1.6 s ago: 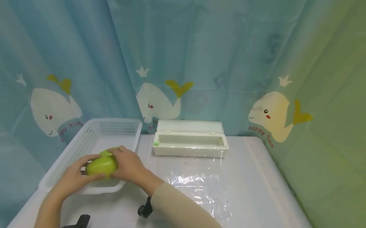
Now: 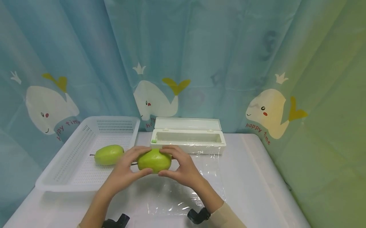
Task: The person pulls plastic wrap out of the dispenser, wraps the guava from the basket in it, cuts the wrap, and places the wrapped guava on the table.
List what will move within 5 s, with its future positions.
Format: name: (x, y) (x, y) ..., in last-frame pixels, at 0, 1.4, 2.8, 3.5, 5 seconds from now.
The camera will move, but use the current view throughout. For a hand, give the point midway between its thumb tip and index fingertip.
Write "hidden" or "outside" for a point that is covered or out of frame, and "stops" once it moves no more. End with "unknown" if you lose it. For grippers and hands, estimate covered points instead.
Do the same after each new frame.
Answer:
green guava: (154, 161) (183, 169) (189, 177) stops
clear plastic wrap sheet: (183, 192) (183, 192) (183, 192) (183, 192) (191, 183)
left hand: (152, 160) (181, 168) (186, 176) (184, 176) (174, 218)
right hand: (158, 163) (188, 172) (192, 179) (194, 175) (202, 212)

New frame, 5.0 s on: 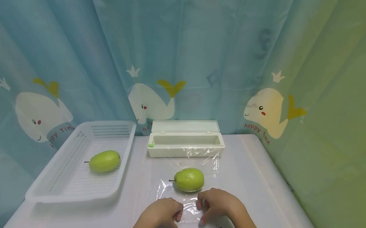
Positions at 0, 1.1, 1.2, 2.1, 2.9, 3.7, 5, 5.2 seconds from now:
clear plastic wrap sheet: (188, 192) (188, 181) (188, 181) (188, 176) (190, 175) (188, 176) stops
left hand: (173, 225) (177, 208) (177, 204) (179, 191) (179, 187) (177, 178) (189, 185) (204, 197)
right hand: (202, 217) (203, 216) (204, 211) (194, 206) (205, 188) (201, 178) stops

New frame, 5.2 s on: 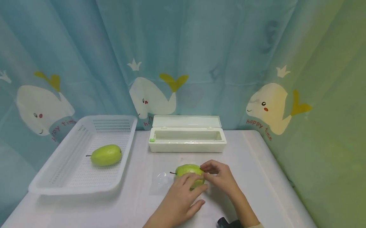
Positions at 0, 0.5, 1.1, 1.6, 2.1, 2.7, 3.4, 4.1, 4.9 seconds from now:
left hand: (204, 193) (199, 182) (197, 174) (196, 172) (197, 173) (194, 174) (191, 176) (193, 172) (191, 167)
right hand: (201, 172) (200, 171) (203, 169) (204, 168) (198, 173) (194, 175) (194, 176) (195, 172) (193, 171)

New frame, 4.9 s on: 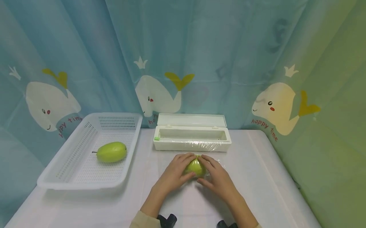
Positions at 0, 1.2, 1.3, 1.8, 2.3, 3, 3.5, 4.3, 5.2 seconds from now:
green guava: (195, 167) (194, 160) (195, 160) (195, 161) (193, 160) (193, 156) (192, 155) stops
clear plastic wrap sheet: (195, 165) (194, 158) (195, 159) (195, 159) (193, 158) (193, 155) stops
left hand: (196, 166) (191, 161) (194, 162) (195, 164) (188, 162) (187, 158) (186, 157) (185, 157) (185, 153)
right hand: (197, 169) (198, 162) (199, 162) (197, 163) (195, 162) (197, 159) (198, 156) stops

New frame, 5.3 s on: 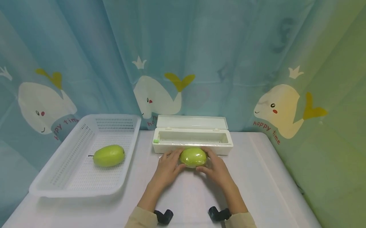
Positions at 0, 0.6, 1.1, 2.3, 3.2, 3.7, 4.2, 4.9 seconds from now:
green guava: (193, 157) (194, 160) (197, 159) (198, 159) (197, 163) (187, 163) stops
clear plastic wrap sheet: (193, 156) (194, 159) (198, 159) (199, 159) (199, 165) (177, 166) stops
left hand: (185, 157) (186, 159) (198, 160) (196, 159) (186, 153) (162, 145) (159, 143) (157, 142)
right hand: (198, 159) (200, 161) (206, 158) (202, 161) (211, 155) (201, 156) (188, 148) (154, 140)

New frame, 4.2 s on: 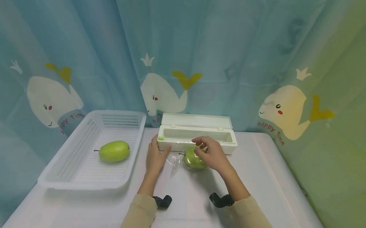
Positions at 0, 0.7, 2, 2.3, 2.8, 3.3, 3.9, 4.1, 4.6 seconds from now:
small green slide cutter: (161, 138) (161, 138) (178, 139) (183, 140) (193, 140) (198, 140) (210, 141) (213, 141) (218, 141)
right hand: (193, 146) (159, 138) (177, 140) (182, 140) (192, 141) (198, 142) (209, 143) (212, 143) (217, 143)

